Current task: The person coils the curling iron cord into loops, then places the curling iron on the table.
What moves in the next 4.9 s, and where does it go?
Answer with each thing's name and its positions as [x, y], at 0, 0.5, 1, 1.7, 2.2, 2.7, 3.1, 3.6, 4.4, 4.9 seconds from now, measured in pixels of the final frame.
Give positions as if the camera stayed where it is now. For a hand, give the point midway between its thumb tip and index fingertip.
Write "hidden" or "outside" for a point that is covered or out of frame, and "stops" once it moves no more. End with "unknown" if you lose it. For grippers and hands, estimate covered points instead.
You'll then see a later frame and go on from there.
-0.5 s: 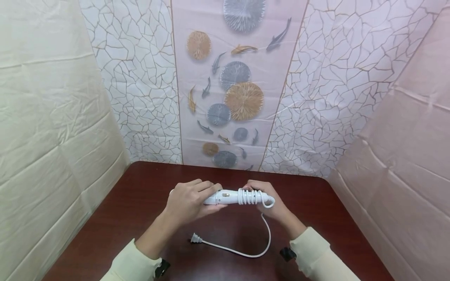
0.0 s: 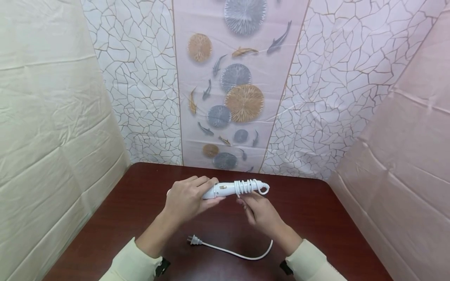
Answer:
white curling iron with cord: [218, 190] [214, 188] [215, 191] [216, 194] [218, 202] [220, 206] [222, 205] [223, 201] [218, 196] [216, 195]
left hand: [225, 190] [221, 189] [221, 190] [223, 194] [224, 200] [226, 206] [228, 203] [229, 201] [225, 195] [222, 195]
right hand: [243, 199] [237, 208] [238, 204] [244, 189] [247, 185] [252, 187] [248, 191] [248, 200] [237, 211] [235, 210]

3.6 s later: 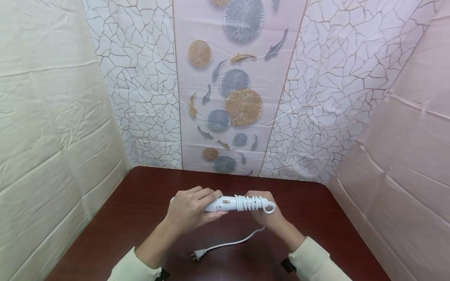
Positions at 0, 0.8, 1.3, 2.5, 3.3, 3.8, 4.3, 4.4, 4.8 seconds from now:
white curling iron with cord: [222, 204] [218, 198] [215, 197] [217, 206] [219, 211] [222, 215] stops
left hand: [228, 203] [224, 197] [221, 197] [222, 205] [225, 210] [227, 213] stops
right hand: [247, 202] [236, 213] [235, 212] [238, 202] [241, 201] stops

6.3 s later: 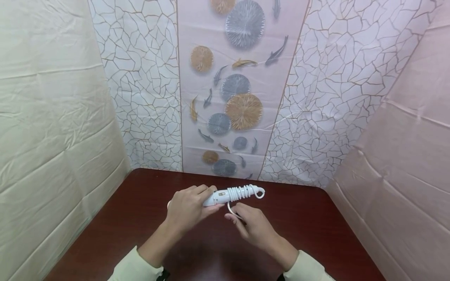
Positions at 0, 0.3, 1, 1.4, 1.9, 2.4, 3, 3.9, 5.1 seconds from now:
white curling iron with cord: [217, 197] [216, 198] [217, 204] [221, 213] [224, 211] [223, 201] [222, 198] [222, 199] [226, 218]
left hand: [223, 197] [222, 197] [222, 202] [227, 211] [229, 211] [229, 202] [229, 198] [227, 199] [233, 216]
right hand: [233, 216] [231, 214] [234, 200] [241, 192] [244, 194] [245, 205] [236, 211] [241, 213] [243, 194]

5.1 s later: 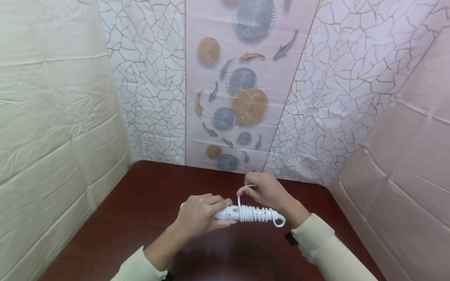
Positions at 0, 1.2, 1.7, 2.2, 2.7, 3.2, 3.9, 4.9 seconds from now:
white curling iron with cord: [231, 213] [226, 195] [226, 196] [227, 197] [225, 199] [227, 205] [230, 213] [228, 214]
left hand: [237, 211] [232, 196] [233, 196] [234, 196] [232, 200] [233, 206] [237, 212] [237, 211]
right hand: [248, 190] [238, 207] [241, 208] [240, 212] [243, 211] [242, 207] [242, 199] [243, 203]

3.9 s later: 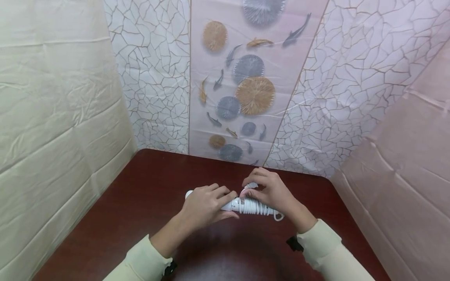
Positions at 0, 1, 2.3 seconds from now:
white curling iron with cord: [234, 205] [232, 205] [233, 214]
right hand: [247, 191] [248, 194] [245, 203]

